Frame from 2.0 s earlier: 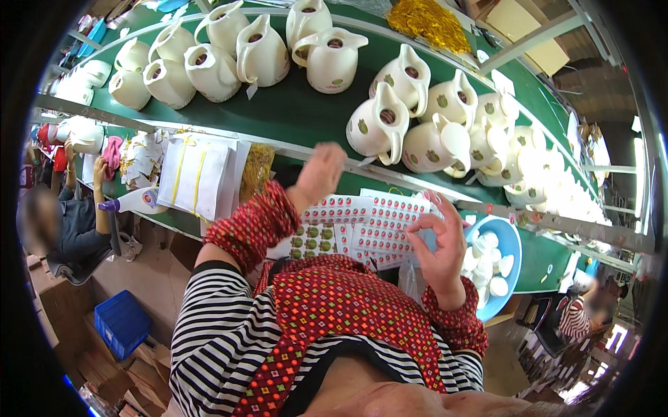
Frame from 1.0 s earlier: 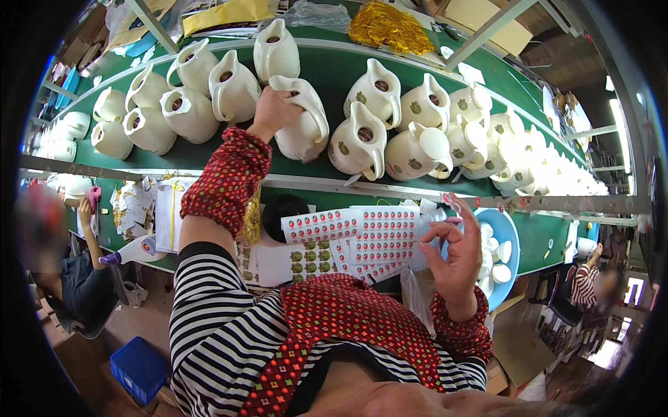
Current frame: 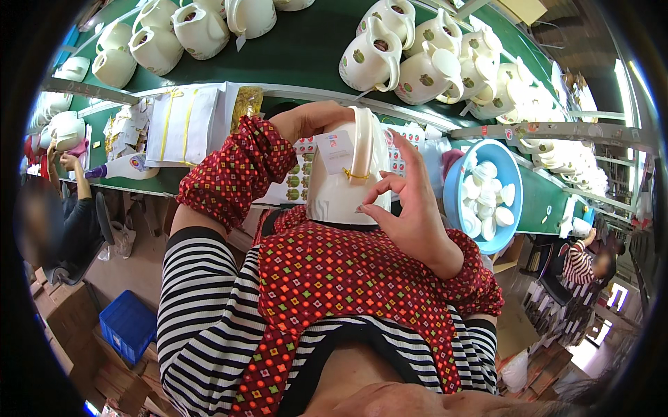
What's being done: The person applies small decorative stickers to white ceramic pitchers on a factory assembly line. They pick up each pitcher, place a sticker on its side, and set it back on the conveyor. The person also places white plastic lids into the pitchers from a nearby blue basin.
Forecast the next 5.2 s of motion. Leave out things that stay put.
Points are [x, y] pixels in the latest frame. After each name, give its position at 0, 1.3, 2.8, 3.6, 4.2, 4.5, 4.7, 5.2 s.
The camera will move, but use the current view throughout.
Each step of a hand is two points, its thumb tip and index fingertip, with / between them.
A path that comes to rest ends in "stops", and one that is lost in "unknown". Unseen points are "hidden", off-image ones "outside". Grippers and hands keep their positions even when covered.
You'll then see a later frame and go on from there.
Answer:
white pitcher with hang tag: [350, 169] [343, 162] [347, 20] stops
white pitcher with hang tag: [250, 16] [250, 16] [260, 16] [327, 131] [354, 165] stops
small red and green sticker: [360, 208] [350, 196] hidden hidden hidden hidden hidden hidden
small red and green sticker: hidden hidden [406, 95] [393, 146] [378, 195] [375, 199] [372, 199] [369, 194]
small red and green sticker: hidden hidden [438, 80] [382, 131] [407, 134] [398, 134] [394, 135] [415, 122]
left hand: [364, 118]/[367, 127] [345, 108]/[341, 128] [251, 29]/outside [312, 77]/[321, 94] [358, 105]/[358, 121] stops
right hand: [370, 208]/[386, 136] [342, 206]/[385, 128] [419, 108]/[437, 84] [382, 202]/[384, 119] [384, 195]/[407, 136] [379, 193]/[399, 137] [374, 194]/[395, 136] [366, 179]/[416, 119]

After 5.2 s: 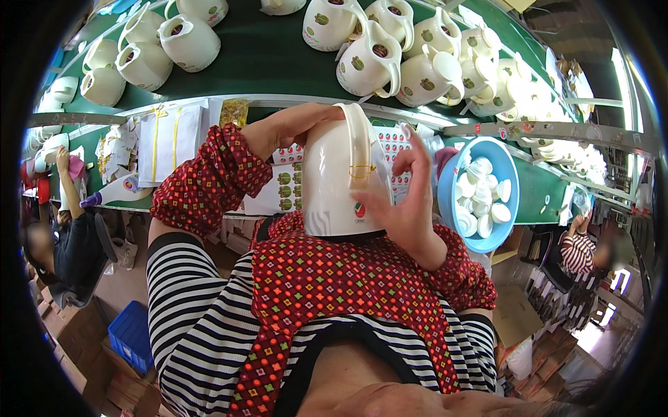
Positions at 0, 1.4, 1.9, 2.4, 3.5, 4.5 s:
white pitcher with hang tag: [344, 174] [317, 54] stops
white pitcher with hang tag: [283, 5] outside [247, 19] [309, 161] [312, 171] [299, 149]
small red and green sticker: [405, 130] hidden hidden [325, 188] [316, 218] [314, 194]
left hand: [341, 112]/[346, 124] outside [229, 1]/[221, 1] [294, 97]/[309, 110] [295, 110]/[305, 126] [268, 96]/[276, 105]
right hand: [356, 193]/[406, 128] [380, 152]/[381, 144] [366, 140]/[369, 127] [326, 196]/[327, 187] [317, 227]/[319, 214] [319, 185]/[342, 131]

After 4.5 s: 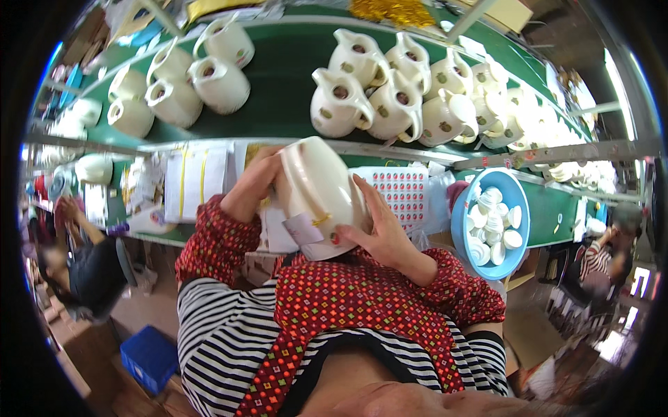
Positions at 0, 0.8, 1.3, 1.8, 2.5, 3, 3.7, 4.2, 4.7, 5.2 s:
white pitcher with hang tag: [320, 196] [276, 46] [317, 37] stops
white plastic lid: hidden hidden [510, 213] [524, 216] [528, 215] [493, 75] [466, 40] [478, 57] [481, 64] [487, 68]
white plastic lid: hidden hidden hidden [493, 205] [505, 202] [484, 163] [432, 84] stops
white plastic lid: hidden hidden hidden hidden hidden [448, 164] [438, 93] [427, 52] [436, 55] [439, 59]
left hand: [289, 146]/[297, 153] [281, 51]/[275, 34] [471, 218]/[492, 200] [473, 209]/[477, 186] [491, 213]/[484, 193] [474, 169]/[459, 169] [433, 92]/[414, 77] [439, 56]/[435, 37] [442, 54]/[433, 32] [381, 67]/[376, 39]
right hand: [340, 231]/[359, 179] [460, 247]/[465, 241] [486, 226]/[492, 212] [515, 220]/[521, 215] [515, 227]/[522, 207] [491, 90]/[490, 64] [467, 14]/[460, 26] [465, 41]/[468, 42] [479, 75]/[476, 57] [480, 73]/[484, 58]

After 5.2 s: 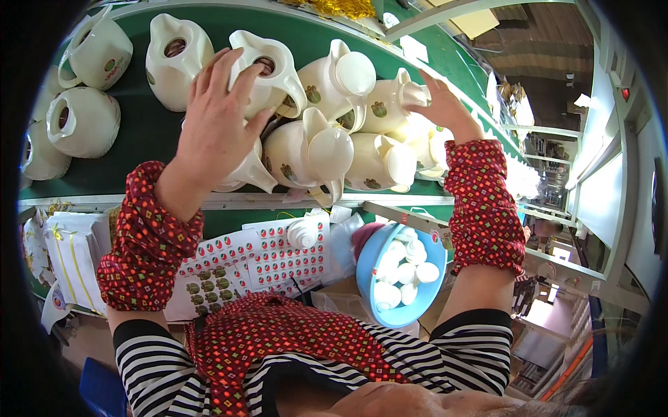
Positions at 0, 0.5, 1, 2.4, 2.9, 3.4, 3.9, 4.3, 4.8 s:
white plastic lid: [355, 74] [355, 74] [355, 74] [359, 77] [363, 76] [363, 81] [351, 107] stops
left hand: [264, 108]/[262, 66] [264, 120]/[262, 79] [268, 128]/[264, 82] [281, 123]/[275, 80] unknown
right hand: [406, 100]/[417, 79] [400, 106]/[413, 79] [396, 93]/[425, 92] [350, 89]/[366, 58] [359, 92]/[366, 55] [345, 76]/[383, 73] [334, 160]/[358, 131] [374, 161]/[331, 156] [349, 172]/[352, 123]

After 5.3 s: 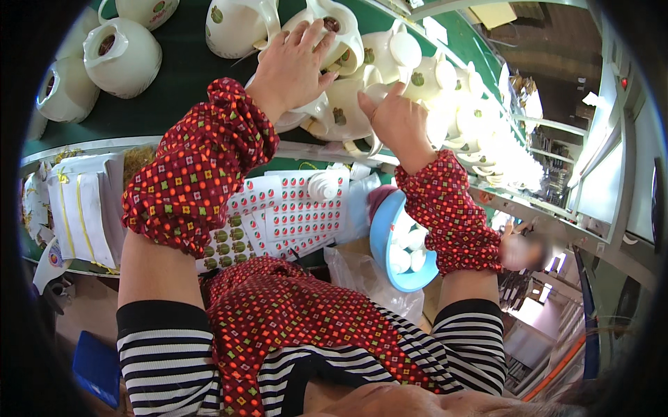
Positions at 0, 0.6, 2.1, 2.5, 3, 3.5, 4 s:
white pitcher with hang tag: [297, 113] [297, 113] [305, 94] [308, 95] [310, 95] [315, 95] [316, 95]
white plastic lid: [378, 102] [401, 109] stops
white plastic lid: [324, 187] [342, 173] [330, 86] [335, 89] [330, 85] [335, 88] [334, 88]
left hand: [329, 70]/[330, 32] [338, 63]/[339, 30] [315, 127]/[310, 45] [318, 128]/[312, 45] [318, 127]/[311, 46] [320, 126]/[315, 46] [322, 130]/[317, 47]
right hand: [359, 97]/[400, 94] [321, 199]/[320, 172] [336, 114]/[326, 49] [338, 117]/[334, 62] [314, 102]/[346, 61] [360, 105]/[314, 99] [343, 113]/[322, 76]

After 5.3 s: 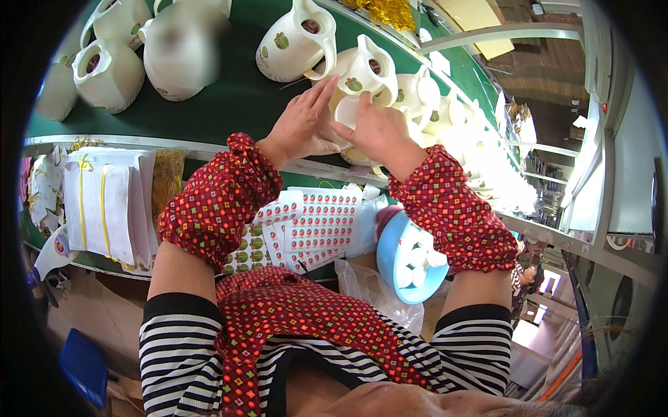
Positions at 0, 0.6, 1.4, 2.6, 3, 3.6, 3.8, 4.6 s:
white pitcher with hang tag: [339, 120] [329, 120] [324, 116] stops
white pitcher with hang tag: [295, 44] [295, 44] [295, 44] [295, 44] [304, 54] [310, 53] [310, 53] [305, 46]
white plastic lid: hidden hidden [395, 222] [387, 66] [383, 69] [382, 68] [381, 72] hidden
left hand: [336, 148]/[337, 78] [326, 131]/[334, 79] [370, 242]/[369, 238] [320, 20]/[310, 3] [330, 48]/[328, 10] [332, 49]/[332, 12] [331, 49]/[331, 12] [322, 70]/[290, 16]
right hand: [340, 137]/[353, 96] [326, 105]/[360, 93] [383, 233]/[384, 217] [383, 84]/[388, 48] [384, 84]/[379, 53] [376, 82]/[387, 55] [377, 87]/[379, 51] [318, 30]/[345, 21]

